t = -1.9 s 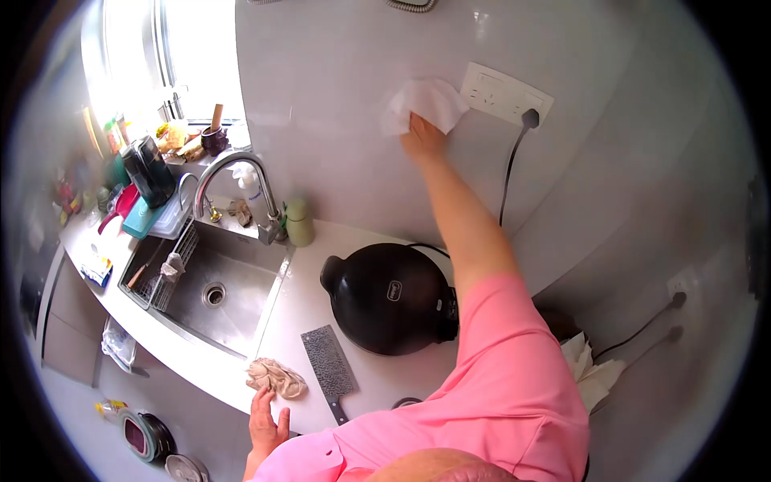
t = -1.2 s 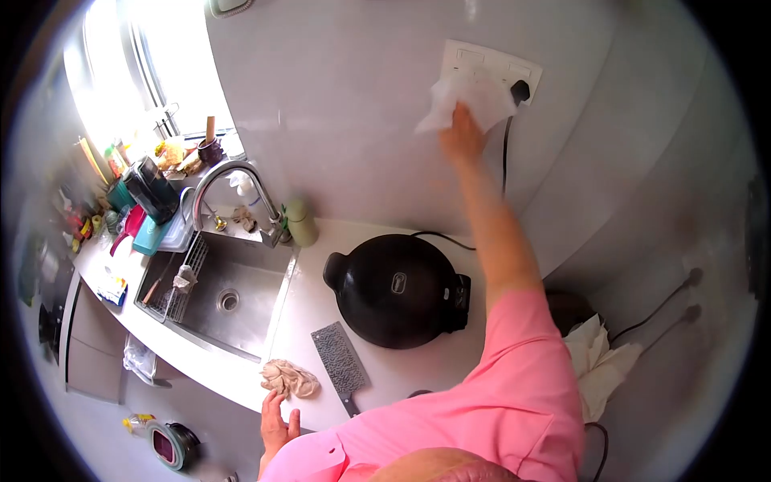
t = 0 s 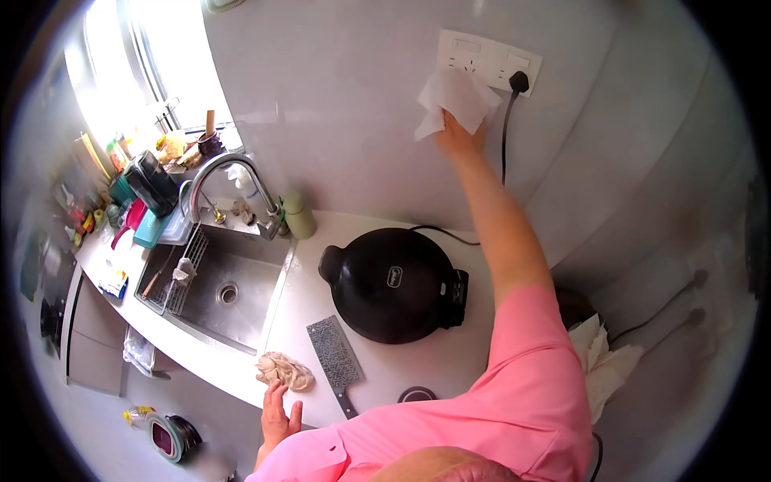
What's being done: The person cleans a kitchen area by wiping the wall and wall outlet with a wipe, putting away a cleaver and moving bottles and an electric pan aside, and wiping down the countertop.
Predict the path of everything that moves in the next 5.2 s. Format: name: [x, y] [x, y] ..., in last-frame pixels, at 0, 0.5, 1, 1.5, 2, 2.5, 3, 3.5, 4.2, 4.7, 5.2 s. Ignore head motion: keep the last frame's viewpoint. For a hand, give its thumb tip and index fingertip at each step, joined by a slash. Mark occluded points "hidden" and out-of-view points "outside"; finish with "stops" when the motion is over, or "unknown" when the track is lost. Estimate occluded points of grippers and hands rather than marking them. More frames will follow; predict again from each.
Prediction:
white wipe: [457, 100] [436, 81] [470, 85] [446, 87] [452, 64] [413, 91] [411, 49] [406, 71] [442, 3] outside [407, 8]
right hand: [440, 107]/[444, 86] [425, 90]/[424, 73] [444, 95]/[456, 79] [424, 92]/[432, 73] [429, 81]/[425, 77] [395, 103]/[398, 81] [389, 74]/[400, 48] [387, 74]/[400, 57] [410, 14]/outside [411, 18]/outside [396, 20]/[399, 0]

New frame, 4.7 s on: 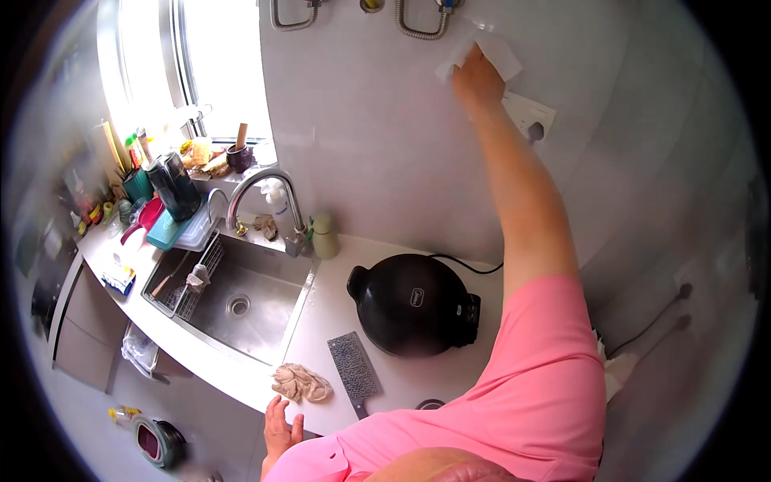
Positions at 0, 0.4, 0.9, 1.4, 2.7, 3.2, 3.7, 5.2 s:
white wipe: [482, 55] [452, 60] [455, 56] [468, 62] [496, 71] [529, 72] [529, 75] [446, 140]
left hand: [301, 418]/[287, 404] [305, 418]/[290, 402] [300, 418]/[285, 403] [307, 415]/[293, 398] [316, 415]/[303, 400] [312, 418]/[299, 402] [314, 417]/[301, 402] [314, 425]/[303, 409]
right hand: [456, 70]/[468, 53] [442, 69]/[446, 51] [440, 74]/[442, 62] [465, 71]/[456, 61] [486, 71]/[494, 69] [501, 63]/[515, 60] [498, 72]/[512, 68] [428, 150]/[429, 143]

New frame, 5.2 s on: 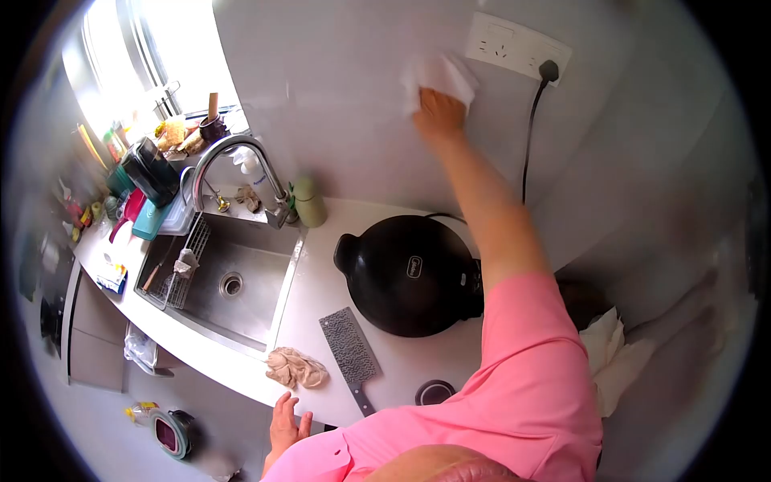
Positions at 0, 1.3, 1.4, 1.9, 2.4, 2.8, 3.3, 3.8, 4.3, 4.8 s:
white wipe: [440, 82] [431, 81] [431, 61] [431, 72] [426, 37] [430, 45] [426, 54] [432, 68] [438, 56] [437, 56]
left hand: [310, 415]/[296, 399] [288, 417]/[272, 402] stops
right hand: [417, 95]/[418, 86] [407, 89]/[427, 72] [406, 77]/[428, 61] [412, 78]/[429, 59] [416, 50]/[435, 31] [406, 65]/[427, 50] [401, 64]/[424, 48] [410, 76]/[434, 60] [411, 79]/[436, 65] [417, 73]/[434, 59]

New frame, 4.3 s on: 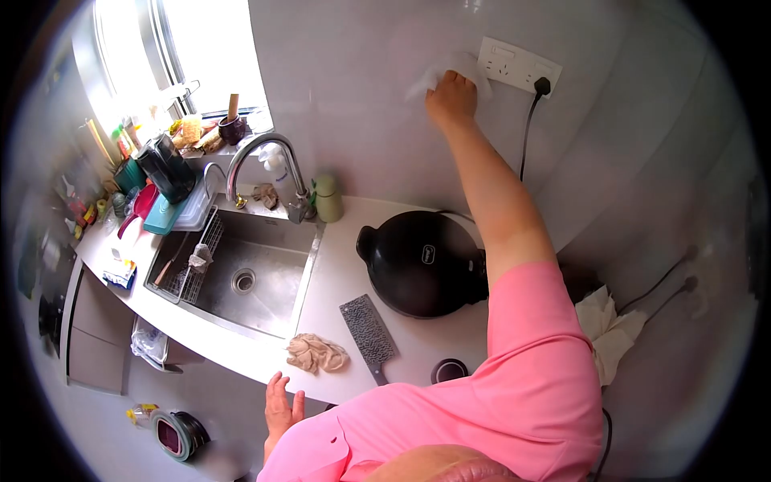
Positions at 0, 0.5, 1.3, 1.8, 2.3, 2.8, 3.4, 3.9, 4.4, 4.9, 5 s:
white wipe: [452, 74] [451, 73] [443, 68] [502, 108] [478, 88] [464, 119] [499, 189] [496, 100] [489, 90] [453, 88] [465, 95]
left hand: [302, 395]/[287, 381] [303, 391]/[288, 377] [303, 392]/[288, 378] [310, 396]/[294, 381] [303, 390]/[288, 376] [318, 388]/[304, 371] [349, 392]/[336, 373] [338, 387]/[325, 369] [327, 388]/[313, 370] [325, 393]/[310, 377] [324, 398]/[308, 383]
right hand: [430, 92]/[449, 80] [434, 87]/[448, 76] [418, 92]/[429, 76] [489, 109]/[501, 103] [467, 90]/[469, 95] [459, 124]/[460, 120] [500, 161]/[492, 160] [515, 92]/[516, 78] [513, 83]/[512, 79] [477, 75]/[477, 73] [483, 85]/[487, 83]

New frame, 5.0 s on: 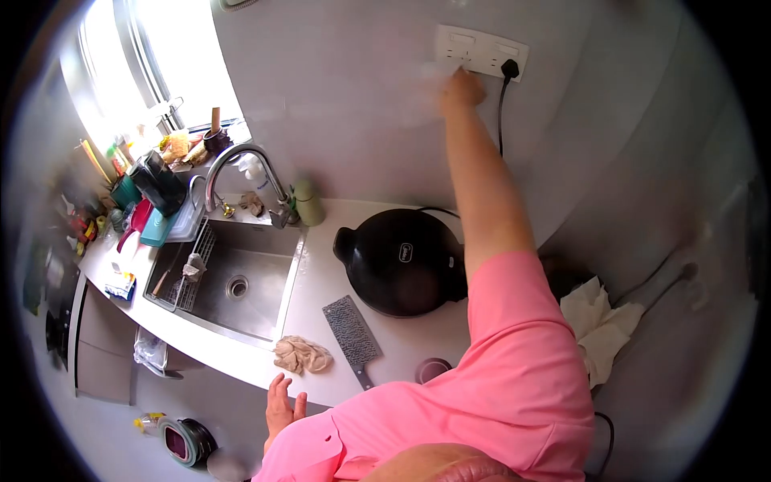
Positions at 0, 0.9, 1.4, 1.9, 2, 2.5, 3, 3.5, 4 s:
white wipe: [434, 87] [419, 87] [430, 56] [429, 63] [443, 69] [490, 52] [473, 68] [494, 104] [522, 61]
left hand: [304, 397]/[288, 382] [285, 413]/[269, 401] [289, 403]/[272, 391] [285, 399]/[268, 386] [286, 397]/[269, 385] [295, 403]/[279, 392] [306, 402]/[291, 389] [307, 407]/[290, 394] [317, 403]/[302, 391]
right hand: [451, 75]/[456, 72] [435, 66]/[447, 69] [442, 44]/[453, 48] [439, 49]/[449, 53] [454, 53]/[464, 58] [492, 46]/[499, 43] [479, 62]/[485, 55] [520, 87]/[523, 86] [521, 52]/[525, 48]

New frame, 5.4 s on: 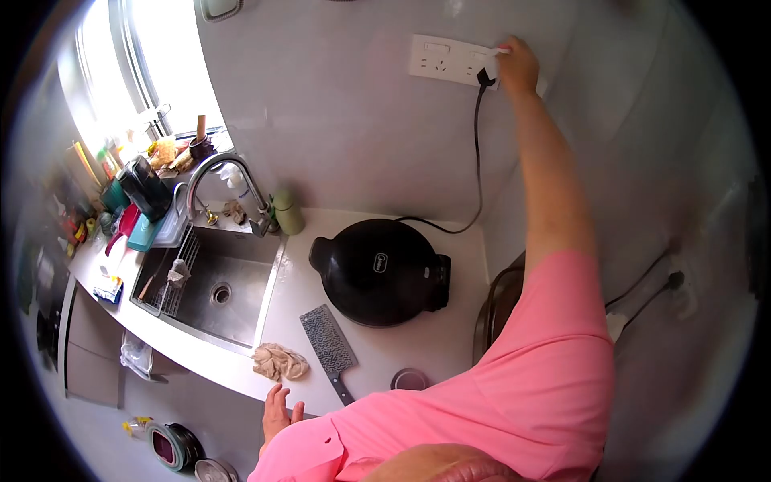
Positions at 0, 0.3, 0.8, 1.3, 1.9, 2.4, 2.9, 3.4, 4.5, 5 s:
white wipe: [498, 59] [517, 57] [525, 65] [508, 55] [485, 75] [469, 102] [466, 107] [435, 106] [531, 73] [489, 121]
left hand: [301, 406]/[286, 392] [310, 399]/[296, 384] [307, 400]/[293, 385] [300, 400]/[285, 385] [296, 400]/[281, 386] [293, 393]/[280, 378] [289, 397]/[276, 381] [295, 398]/[281, 382] [302, 395]/[287, 377] [295, 410]/[281, 395]
right hand: [500, 53]/[500, 47] [477, 49]/[470, 44] [486, 55]/[482, 48] [474, 57]/[465, 56] [453, 89]/[450, 83] [441, 89]/[455, 69] [435, 97]/[464, 81] [412, 109]/[433, 84] [486, 69]/[512, 49] [446, 130]/[463, 107]

